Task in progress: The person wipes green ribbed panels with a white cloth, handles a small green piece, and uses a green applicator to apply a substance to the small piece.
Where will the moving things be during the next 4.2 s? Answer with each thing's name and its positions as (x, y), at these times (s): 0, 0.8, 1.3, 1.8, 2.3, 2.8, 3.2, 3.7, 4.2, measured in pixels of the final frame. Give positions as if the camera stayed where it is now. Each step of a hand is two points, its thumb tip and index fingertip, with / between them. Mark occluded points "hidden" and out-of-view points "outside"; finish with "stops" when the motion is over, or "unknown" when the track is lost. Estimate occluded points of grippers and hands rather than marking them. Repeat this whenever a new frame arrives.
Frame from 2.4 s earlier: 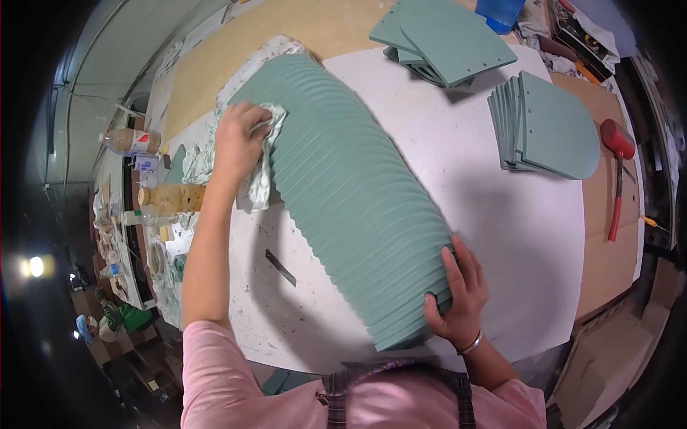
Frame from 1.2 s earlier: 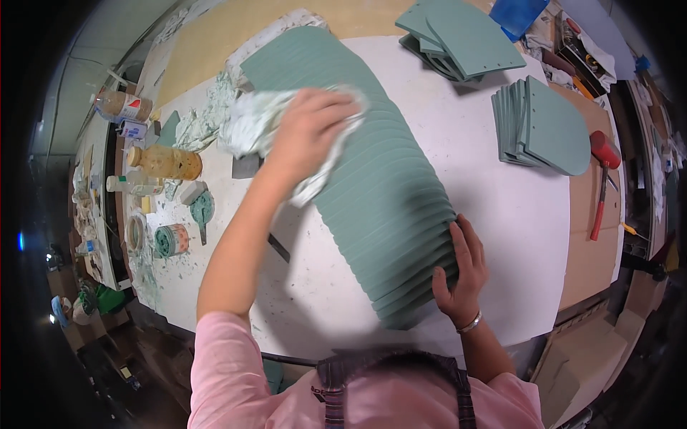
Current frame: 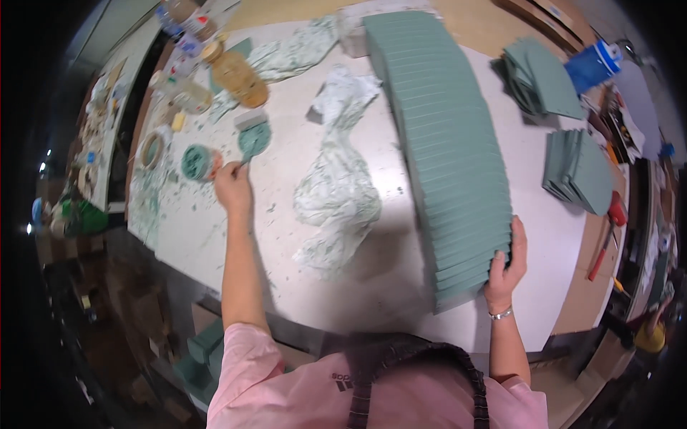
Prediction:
green-coated putty knife: (245, 160) (395, 65) (421, 63) (422, 60) (429, 61) (435, 60) (427, 56) (437, 60) (432, 61)
left hand: (243, 166)/(240, 166) (373, 65)/(369, 71) (399, 61)/(391, 61) (399, 60)/(393, 60) (404, 60)/(398, 59) (409, 57)/(403, 58) (402, 53)/(398, 57) (410, 56)/(414, 49) (405, 57)/(407, 51)

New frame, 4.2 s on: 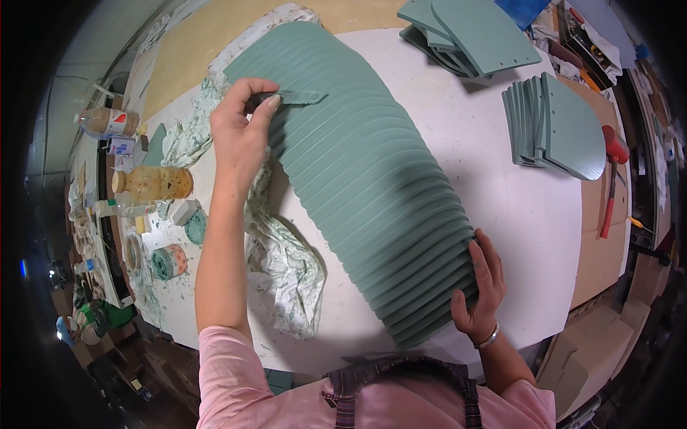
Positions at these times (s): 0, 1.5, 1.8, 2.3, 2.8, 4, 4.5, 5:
green-coated putty knife: (288, 98) (278, 95) (281, 97) (260, 160) (272, 205) (272, 191) (273, 196) (275, 198)
left hand: (274, 98)/(273, 89) (266, 88)/(267, 83) (269, 90)/(270, 87) (233, 155)/(247, 163) (255, 209)/(259, 204) (255, 197)/(259, 195) (257, 196)/(260, 186) (261, 197)/(264, 187)

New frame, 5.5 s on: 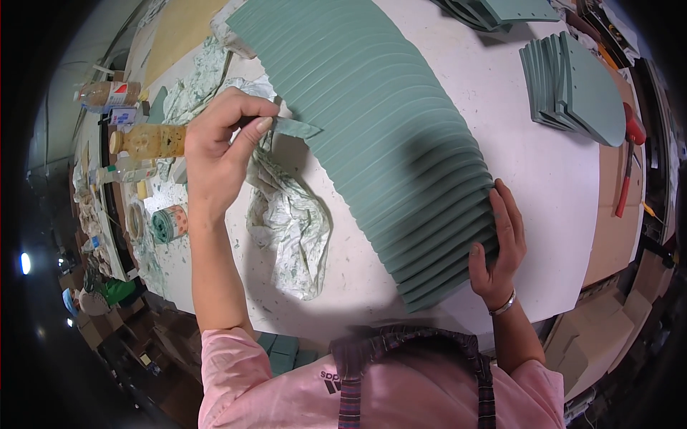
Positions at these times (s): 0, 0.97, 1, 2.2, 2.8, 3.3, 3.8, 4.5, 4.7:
green-coated putty knife: (283, 125) (285, 133) (285, 132) (348, 268) (373, 279) (368, 278) (367, 281) (332, 243) (337, 235)
left hand: (269, 121)/(271, 114) (268, 133)/(268, 125) (268, 133)/(268, 125) (335, 274)/(323, 264) (365, 281)/(358, 278) (360, 282)/(355, 279) (359, 285)/(353, 283) (320, 253)/(308, 246) (326, 244)/(314, 238)

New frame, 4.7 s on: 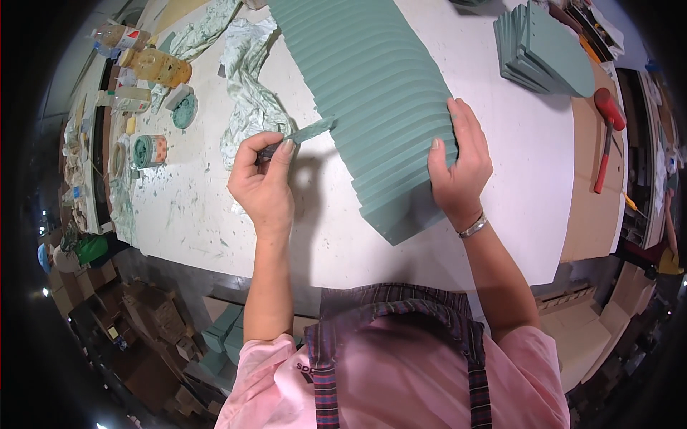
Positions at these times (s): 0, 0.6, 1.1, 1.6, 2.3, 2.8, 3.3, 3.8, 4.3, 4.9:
green-coated putty knife: (301, 135) (305, 136) (294, 140) (338, 86) (340, 83) (338, 83) (339, 84) (322, 75) (279, 64) (337, 5)
left hand: (288, 143)/(278, 135) (294, 141)/(286, 137) (282, 144)/(273, 138) (326, 85)/(320, 80) (329, 82)/(321, 75) (325, 79)/(320, 75) (323, 81)/(318, 75) (309, 74)/(301, 69) (266, 67)/(259, 62) (323, 3)/outside

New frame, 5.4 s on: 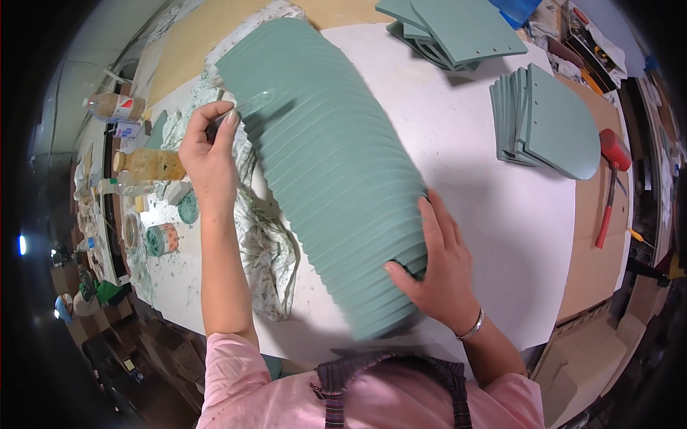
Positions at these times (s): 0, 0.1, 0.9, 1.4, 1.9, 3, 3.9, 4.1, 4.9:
green-coated putty knife: (246, 107) (234, 118) (237, 109) (289, 77) (287, 78) (300, 71) (288, 78) (284, 79) (277, 83)
left hand: (236, 115)/(233, 107) (223, 124)/(221, 115) (228, 106)/(227, 110) (278, 71)/(272, 75) (276, 74)/(270, 76) (289, 67)/(284, 68) (275, 75)/(270, 76) (273, 77)/(269, 79) (264, 83)/(267, 83)
right hand: (391, 265)/(424, 199) (393, 265)/(426, 198) (409, 258)/(434, 195) (407, 268)/(433, 200) (404, 268)/(433, 200) unknown

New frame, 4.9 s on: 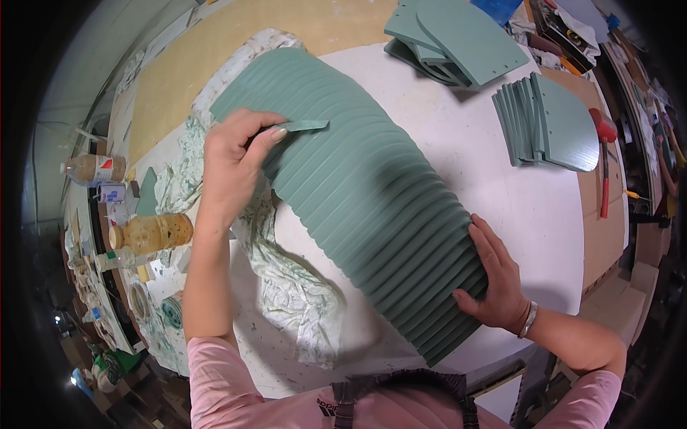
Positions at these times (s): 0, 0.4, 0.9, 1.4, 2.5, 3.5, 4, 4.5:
green-coated putty knife: (293, 127) (294, 127) (296, 127) (270, 130) (241, 88) (236, 96) (298, 64) (271, 65)
left hand: (279, 128)/(280, 127) (282, 126)/(275, 139) (283, 123)/(275, 137) (255, 133)/(256, 148) (229, 93)/(229, 90) (226, 106)/(226, 102) (285, 62)/(282, 61) (257, 68)/(256, 66)

